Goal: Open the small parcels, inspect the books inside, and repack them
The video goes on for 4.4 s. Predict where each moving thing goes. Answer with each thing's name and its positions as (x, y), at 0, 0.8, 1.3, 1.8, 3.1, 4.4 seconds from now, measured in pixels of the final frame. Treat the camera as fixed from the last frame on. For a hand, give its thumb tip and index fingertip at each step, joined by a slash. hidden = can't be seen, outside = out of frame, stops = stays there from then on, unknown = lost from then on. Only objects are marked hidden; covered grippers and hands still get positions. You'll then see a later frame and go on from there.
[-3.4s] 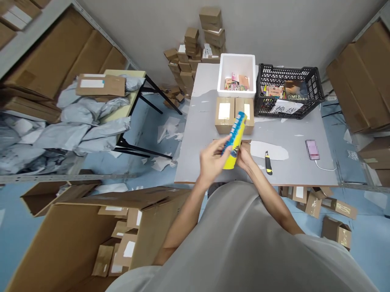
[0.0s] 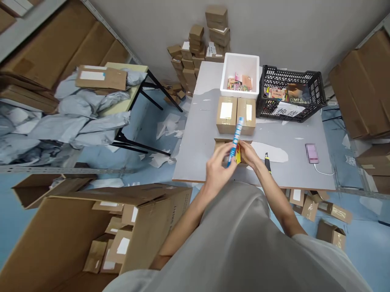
yellow book with blue spine: (236, 143) (247, 151) (278, 79) (271, 92) stops
open empty small cardboard box: (222, 144) (222, 144) (222, 144) (222, 144) (293, 230) (343, 213)
left hand: (232, 156)/(233, 144) (237, 153)/(235, 145) (269, 90)/(268, 80) (202, 142)/(202, 147) (279, 228)/(271, 218) (343, 213)/(339, 212)
right hand: (238, 144)/(237, 145) (259, 153)/(257, 146) (293, 92)/(295, 96) (255, 155)/(255, 158) (314, 244)/(309, 231) (389, 217)/(382, 214)

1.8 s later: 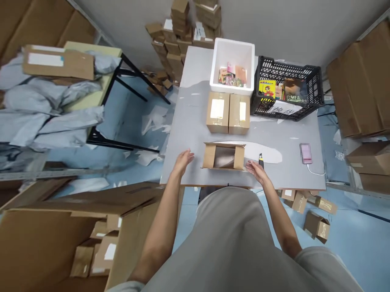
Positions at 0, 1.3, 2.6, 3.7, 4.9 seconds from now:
open empty small cardboard box: (224, 157) (277, 222) (325, 208) (288, 222) (288, 222)
left hand: (191, 146)/(192, 150) (272, 234)/(264, 222) (331, 212)/(327, 210) (243, 206)/(243, 197) (226, 129)/(227, 122)
right hand: (249, 159)/(249, 161) (305, 248)/(301, 233) (372, 214)/(365, 211) (266, 196)/(260, 187) (241, 132)/(243, 129)

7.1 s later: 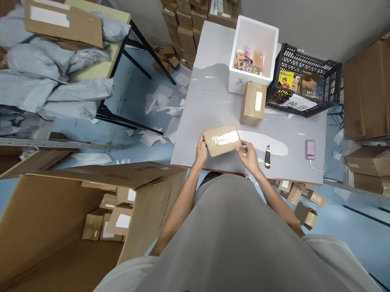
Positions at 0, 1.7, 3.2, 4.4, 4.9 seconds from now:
taped cardboard parcel with white labels: (222, 140) (232, 152) (240, 147) (248, 150) (232, 151)

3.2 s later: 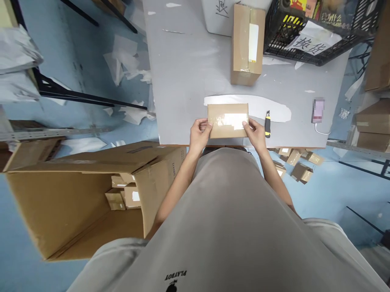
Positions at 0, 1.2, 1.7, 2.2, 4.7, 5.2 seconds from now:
taped cardboard parcel with white labels: (228, 121) (239, 123) (220, 125) (221, 124) (222, 117) (225, 127)
left hand: (212, 123)/(208, 121) (217, 119)/(217, 124) (198, 125)/(196, 121) (199, 125)/(197, 121) unknown
right hand: (242, 122)/(240, 116) (254, 126)/(255, 121) (241, 125)/(240, 124) (241, 123)/(242, 125) (248, 120)/(246, 124) (245, 128)/(246, 136)

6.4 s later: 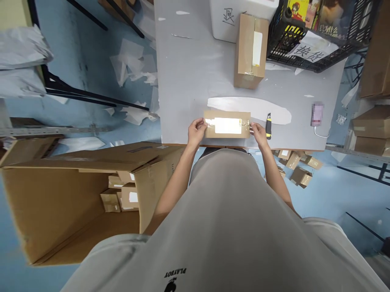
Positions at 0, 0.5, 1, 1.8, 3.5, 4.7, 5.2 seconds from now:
taped cardboard parcel with white labels: (252, 50) (252, 50) (252, 50) (252, 50) (227, 50) (220, 48) (220, 48)
left hand: (206, 123)/(203, 119) (199, 109)/(207, 116) (204, 121)/(208, 126) (202, 113)/(204, 116) (215, 61)/(209, 54) (208, 114)/(207, 113) (216, 132)/(213, 116)
right hand: (251, 121)/(248, 124) (255, 113)/(245, 119) (253, 122)/(247, 127) (254, 116)/(248, 118) unknown

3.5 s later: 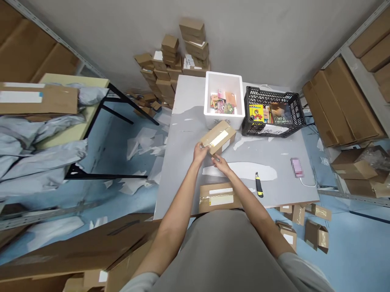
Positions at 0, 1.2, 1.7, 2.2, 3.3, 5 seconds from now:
black and yellow utility knife: (258, 185) (259, 182) (253, 186) (215, 199) (214, 199) (237, 195)
left hand: (210, 146)/(206, 142) (205, 186)/(205, 183) (212, 203)/(209, 186) (207, 207)/(210, 189) stops

